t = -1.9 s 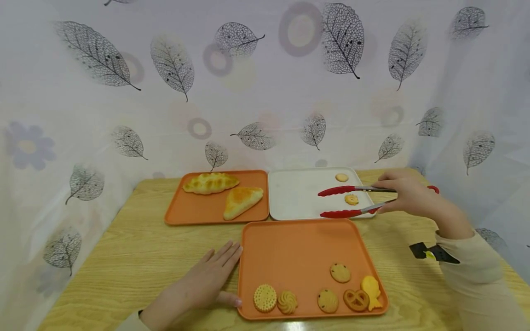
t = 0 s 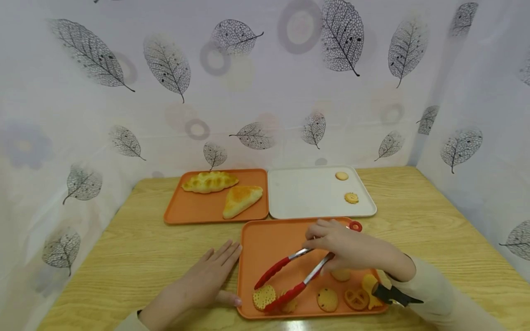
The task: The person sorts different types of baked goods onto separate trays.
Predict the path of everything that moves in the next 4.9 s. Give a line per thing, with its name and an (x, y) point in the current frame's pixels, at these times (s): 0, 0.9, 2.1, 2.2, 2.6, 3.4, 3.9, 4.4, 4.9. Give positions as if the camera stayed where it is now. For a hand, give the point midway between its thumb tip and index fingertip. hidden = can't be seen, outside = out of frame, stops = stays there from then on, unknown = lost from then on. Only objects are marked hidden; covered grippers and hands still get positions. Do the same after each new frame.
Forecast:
red-tipped metal tongs: (305, 265) (305, 260) (336, 194) (335, 190) (341, 181) (349, 180) (347, 177) (349, 172) (356, 179)
round dimpled cracker: (264, 296) (266, 286) (296, 196) (297, 191) (304, 178) (316, 176) stops
right hand: (310, 266) (315, 258) (345, 197) (346, 194) (351, 185) (358, 183) (354, 179) (360, 176) (368, 185)

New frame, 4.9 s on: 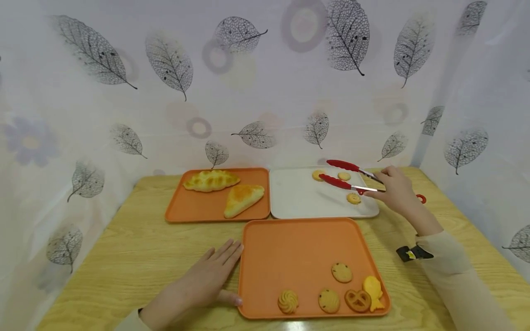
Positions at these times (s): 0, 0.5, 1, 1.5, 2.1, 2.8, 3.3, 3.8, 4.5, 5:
red-tipped metal tongs: (359, 179) (367, 200) (372, 228) (381, 249) (383, 253) (376, 236) (367, 215) (369, 212) (368, 201) (370, 198)
chocolate chip cookie: (342, 272) (342, 272) (342, 272) (342, 272) (342, 270) (338, 248) (326, 217) (329, 211) (332, 197) (328, 202)
right hand: (370, 186) (380, 209) (386, 230) (394, 248) (394, 253) (390, 236) (378, 219) (379, 216) (379, 206) (383, 205)

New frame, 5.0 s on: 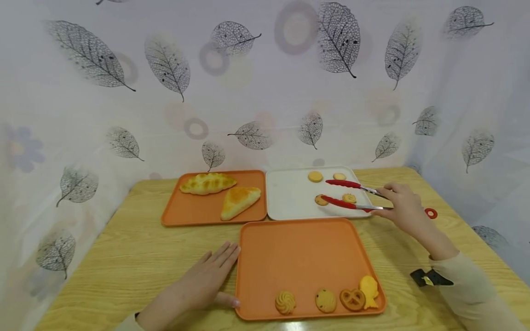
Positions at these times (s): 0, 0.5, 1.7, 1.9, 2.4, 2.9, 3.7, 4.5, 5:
red-tipped metal tongs: (363, 197) (375, 197) (367, 258) (365, 263) (359, 262) (355, 258) (348, 251) (347, 230) (349, 211)
chocolate chip cookie: (325, 301) (325, 301) (325, 301) (325, 301) (320, 290) (315, 281) (310, 267) (307, 237) (310, 211)
brown pretzel-shaped cookie: (352, 299) (352, 299) (352, 299) (352, 299) (347, 295) (338, 289) stops
right hand: (375, 203) (389, 204) (378, 255) (374, 262) (368, 261) (365, 256) (360, 252) (359, 230) (358, 215)

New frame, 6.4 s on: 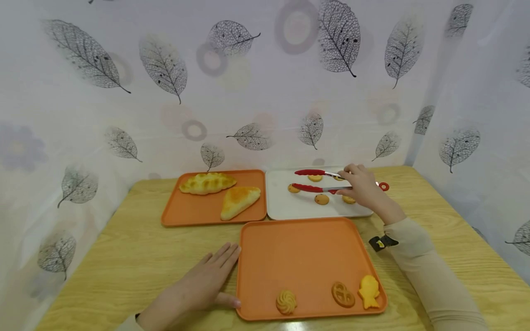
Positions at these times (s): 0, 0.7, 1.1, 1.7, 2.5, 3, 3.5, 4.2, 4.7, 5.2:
red-tipped metal tongs: (330, 181) (326, 185) (325, 182) (323, 175) (327, 179) (339, 197) (339, 216) (328, 259) (324, 266) (325, 267)
chocolate chip cookie: (294, 188) (294, 187) (295, 184) (296, 178) stops
right hand: (337, 183) (333, 185) (332, 183) (330, 176) (336, 181) (350, 200) (351, 218) (338, 255) (332, 263) (335, 263)

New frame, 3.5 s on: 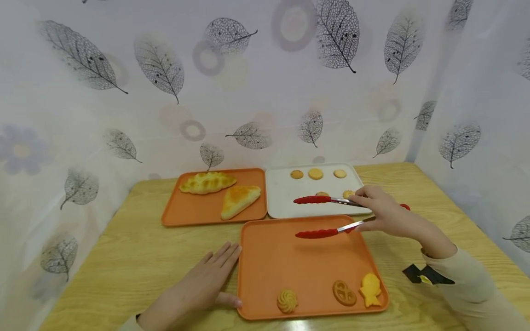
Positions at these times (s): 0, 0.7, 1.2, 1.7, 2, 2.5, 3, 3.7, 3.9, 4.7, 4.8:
red-tipped metal tongs: (340, 214) (329, 258) (324, 265) (326, 266) (331, 258) (343, 225) (346, 197) (341, 200) (341, 202) (353, 201) (357, 203)
swirl butter cookie: (287, 301) (287, 301) (287, 301) (288, 302) (292, 287) (296, 237) (305, 196) (304, 196) (303, 196) (305, 202) (305, 202)
right hand: (351, 217) (338, 254) (333, 262) (336, 262) (343, 254) (353, 223) (361, 202) (353, 204) (352, 205) (366, 206) (370, 208)

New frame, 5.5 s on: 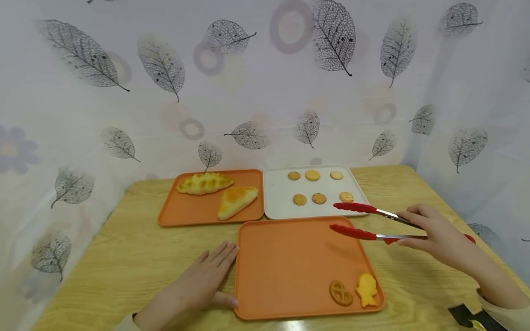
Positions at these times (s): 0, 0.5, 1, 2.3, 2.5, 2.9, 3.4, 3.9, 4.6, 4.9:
red-tipped metal tongs: (383, 224) (411, 258) (418, 283) (393, 251) (387, 243) (373, 225) (352, 201) (326, 184) (303, 172) (297, 171)
yellow fish-shaped cookie: (367, 290) (367, 290) (367, 290) (346, 255) (341, 247) (331, 230) (311, 208) (292, 190) (276, 178) (273, 174)
right hand: (399, 232) (428, 263) (437, 286) (406, 255) (399, 246) (387, 226) (364, 202) (335, 185) (310, 173) (306, 171)

